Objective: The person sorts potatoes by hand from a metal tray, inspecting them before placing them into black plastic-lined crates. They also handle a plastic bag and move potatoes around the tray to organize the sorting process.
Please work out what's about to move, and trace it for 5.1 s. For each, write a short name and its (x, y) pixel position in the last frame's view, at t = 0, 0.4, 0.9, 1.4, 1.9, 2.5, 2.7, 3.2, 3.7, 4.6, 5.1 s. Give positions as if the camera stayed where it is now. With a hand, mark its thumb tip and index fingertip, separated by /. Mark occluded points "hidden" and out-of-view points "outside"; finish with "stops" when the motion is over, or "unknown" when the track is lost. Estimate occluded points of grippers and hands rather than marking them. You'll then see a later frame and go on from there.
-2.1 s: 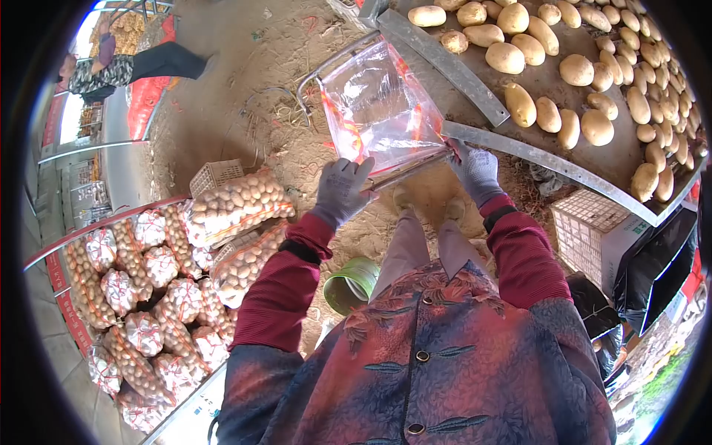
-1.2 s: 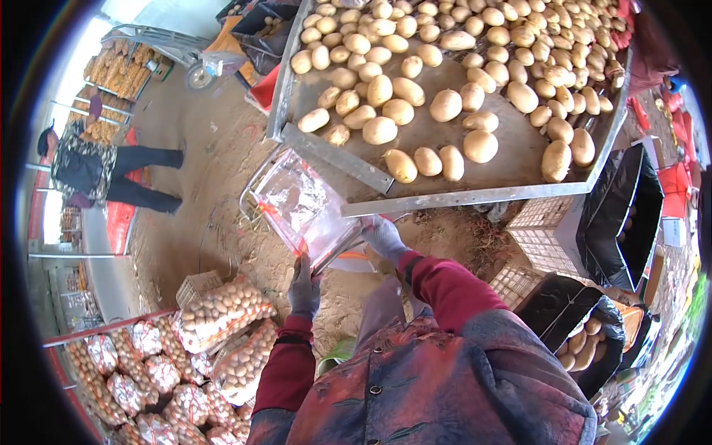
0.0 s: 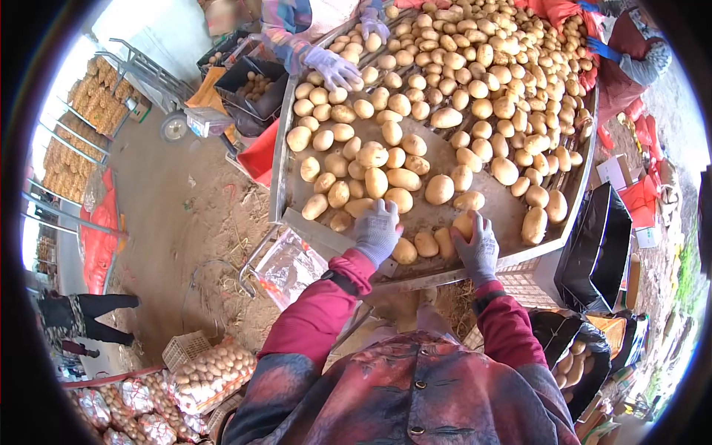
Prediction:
flat metal bar: (332, 241) (332, 241) (332, 241) (332, 241) (332, 241) (332, 241) (332, 241) (332, 241) (332, 241) (333, 244) (368, 251)
large round potato: (463, 225) (461, 230) (462, 232) (500, 206) (493, 196) (573, 345) (584, 380) hidden hidden hidden hidden
large pale potato: (397, 200) (397, 200) (379, 216) (437, 189) (441, 188) (570, 297) (601, 342) hidden hidden hidden hidden
oval yellow potato: (359, 207) (387, 219) hidden hidden hidden (567, 315) (600, 350) hidden hidden hidden hidden
large oval potato: (504, 170) (504, 170) (504, 170) (504, 170) (498, 169) (594, 321) (601, 365) hidden hidden hidden hidden
left hand: (400, 229)/(390, 212) (403, 224)/(390, 206) (400, 218)/(387, 206) (452, 204)/(431, 181) (456, 202)/(439, 182) (588, 308)/(585, 301) (612, 344)/(607, 339) (575, 337)/(572, 334) (534, 283)/(532, 280) (352, 267)/(363, 247) (417, 287)/(417, 266)
right hand: (455, 231)/(471, 212) (457, 235)/(472, 216) (463, 237)/(472, 216) (503, 188)/(502, 179) (496, 171)/(510, 163) (591, 335)/(603, 317) (607, 372)/(608, 363) (625, 327)/(629, 326) (533, 202)/(536, 195) (439, 266)/(444, 211) (404, 243)/(391, 230)

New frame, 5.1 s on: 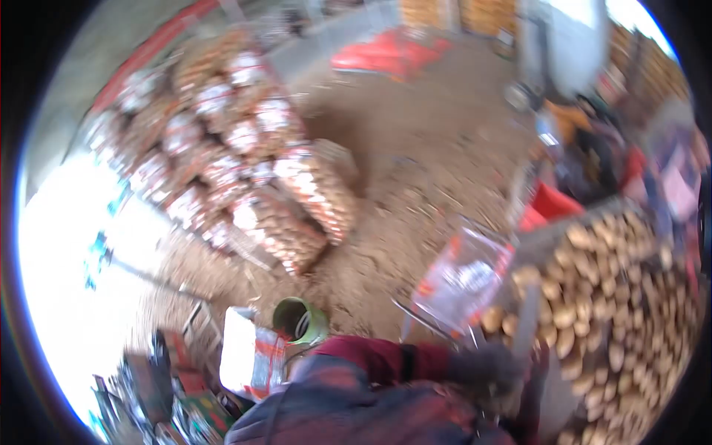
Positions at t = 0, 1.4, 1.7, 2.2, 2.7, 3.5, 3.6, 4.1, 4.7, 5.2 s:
flat metal bar: (525, 328) (510, 392) stops
brownish potato: hidden hidden hidden hidden hidden hidden hidden hidden (626, 301) (615, 317)
left hand: (500, 377)/(519, 371) (522, 352)/(535, 336) (555, 307)/(563, 296) (553, 300)/(559, 295) (593, 307)/(605, 308) (573, 312)/(584, 314) (568, 315)/(577, 317) (572, 319)/(580, 321) (581, 309)/(586, 312) (604, 305)/(603, 305)
right hand: (527, 355)/(533, 341) (505, 422)/(521, 411) (514, 421)/(527, 416) (522, 418)/(529, 418) (524, 418)/(533, 417) (582, 341)/(592, 337) (614, 332)/(623, 328) (602, 324)/(623, 311) (623, 307)/(631, 294) (602, 310)/(613, 298)

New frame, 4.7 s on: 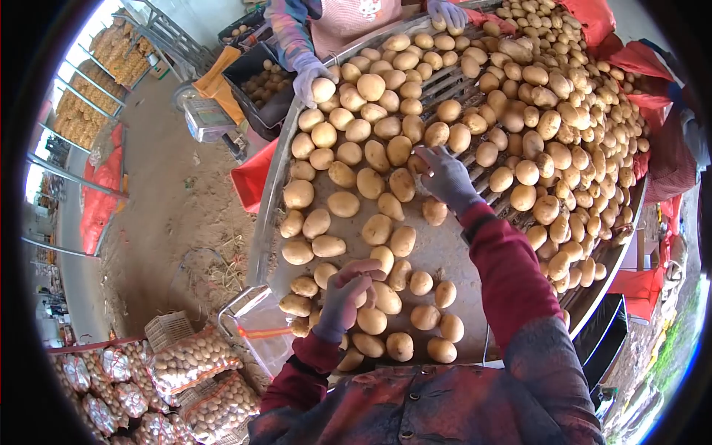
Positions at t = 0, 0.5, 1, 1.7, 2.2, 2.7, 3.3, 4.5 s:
small yellow potato: hidden (380, 244) (256, 233) hidden hidden hidden hidden hidden
brownish potato: (421, 164) (422, 214) (420, 282) (384, 307) (346, 328) (263, 252) hidden hidden
blemished potato: hidden (399, 346) (399, 346) (399, 346) (399, 346) (399, 346) (399, 346) (608, 394)
left hand: (367, 280)/(378, 265) (378, 265)/(385, 246) (251, 200)/(275, 199) (374, 317)/(385, 300) (336, 337)/(354, 310) (251, 224)/(269, 233) (373, 280)/(387, 265) (470, 388)/(485, 371)
right hand: (426, 173)/(418, 151) (385, 265)/(387, 223) (457, 257)/(423, 261) (447, 289)/(398, 285) (480, 321)/(467, 303) (467, 360)/(474, 349) (465, 360)/(474, 350) (611, 388)/(611, 383)

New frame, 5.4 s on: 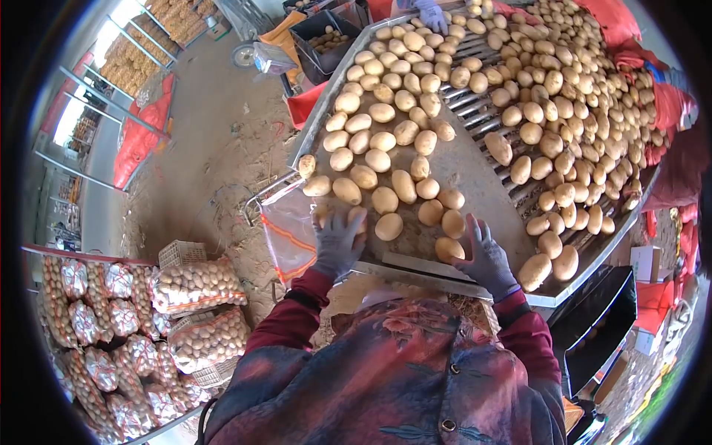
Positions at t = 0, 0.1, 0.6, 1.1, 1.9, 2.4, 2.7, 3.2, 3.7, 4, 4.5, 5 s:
large spotted potato: hidden hidden hidden hidden hidden hidden hidden hidden hidden hidden (455, 184) (438, 203)
left hand: (362, 237)/(358, 212) (342, 232)/(334, 208) (375, 174)/(367, 148) (427, 119)/(414, 92) (392, 78)/(382, 60) (422, 167)/(421, 143) (431, 219)/(429, 182) (422, 249)/(425, 217) (415, 250)/(423, 218) (429, 238)/(434, 207) (452, 156)/(466, 166) (444, 183)/(452, 188)
right hand: (456, 260)/(473, 215) (446, 255)/(460, 206) (389, 226)/(398, 192) (476, 265)/(493, 247) (479, 263)/(492, 249) (487, 258)/(504, 239) (574, 196)/(589, 189) (549, 177)/(562, 170) (499, 145)/(508, 132) (517, 149)/(529, 136) (557, 179)/(568, 162) (574, 200)/(595, 181)

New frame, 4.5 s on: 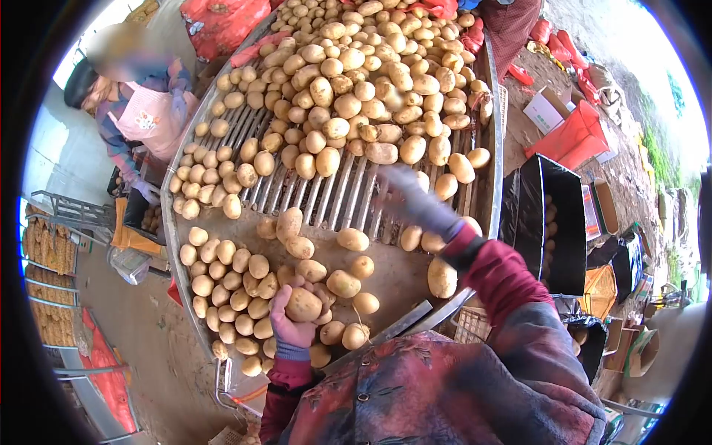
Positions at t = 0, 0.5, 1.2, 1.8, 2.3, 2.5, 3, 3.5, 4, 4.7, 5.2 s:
large spotted potato: (301, 304) (304, 329) (304, 330) (306, 310) (446, 336) (512, 338) (583, 372) hidden hidden hidden hidden
smooth oval potato: hidden (429, 155) (377, 167) (362, 319) (450, 363) (503, 365) hidden hidden hidden hidden hidden
left hand: (278, 288)/(297, 279) (293, 310)/(304, 306) (304, 322)/(298, 308) (273, 306)/(297, 283) (378, 358)/(377, 333) (383, 358)/(381, 331) (378, 350)/(377, 328) (386, 357)/(383, 333) (380, 358)/(365, 333) (298, 358)/(285, 349) (350, 294)/(345, 268)
right hand: (381, 203)/(379, 173) (426, 175)/(431, 137) (376, 187)/(373, 156) (355, 310)/(343, 287) (456, 342)/(444, 325) (518, 342)/(509, 326) (596, 370)/(590, 363) (535, 379)/(537, 371) (516, 343)/(514, 335) (357, 325)/(358, 321) (405, 340)/(402, 338)

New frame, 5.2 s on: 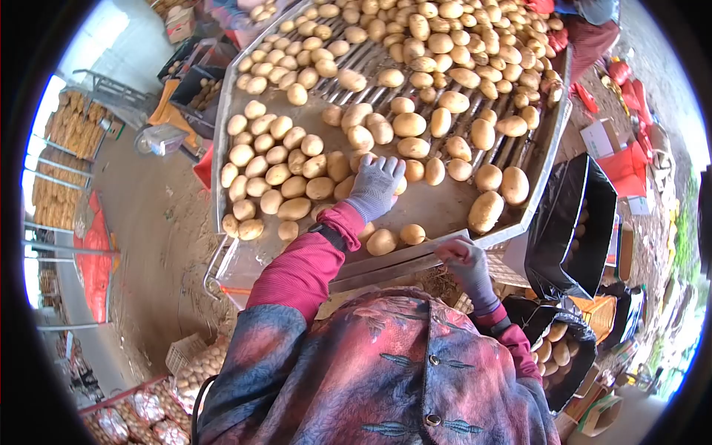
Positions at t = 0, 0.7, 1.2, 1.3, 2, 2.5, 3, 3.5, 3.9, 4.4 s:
potato with root strand: (412, 234) (375, 235) (377, 240) (377, 240) hidden hidden hidden hidden hidden hidden
plump yellow potato: (391, 180) (391, 180) (391, 180) (391, 180) (391, 180) (425, 172) (380, 194) (426, 212) (465, 229) (611, 317)
oblong pale potato: hidden hidden hidden hidden (330, 150) (357, 145) (346, 199) (362, 213) (491, 230) (622, 323)
left hand: (396, 196)/(401, 167) (389, 245)/(390, 225) (363, 234)/(363, 213) (384, 246)/(381, 218) (341, 168)/(338, 148) (362, 156)/(352, 138) (357, 190)/(358, 175) (336, 194)/(361, 184) (399, 247)/(402, 226) (404, 264)/(399, 235)
right hand: (439, 253)/(437, 252) (415, 209)/(412, 230) (464, 292)/(472, 290) (451, 264)/(456, 258) (382, 212)/(370, 191) (442, 153)/(414, 152) (419, 176)/(395, 165) (368, 214)/(371, 193) (506, 229)/(482, 208) (630, 329)/(626, 318)

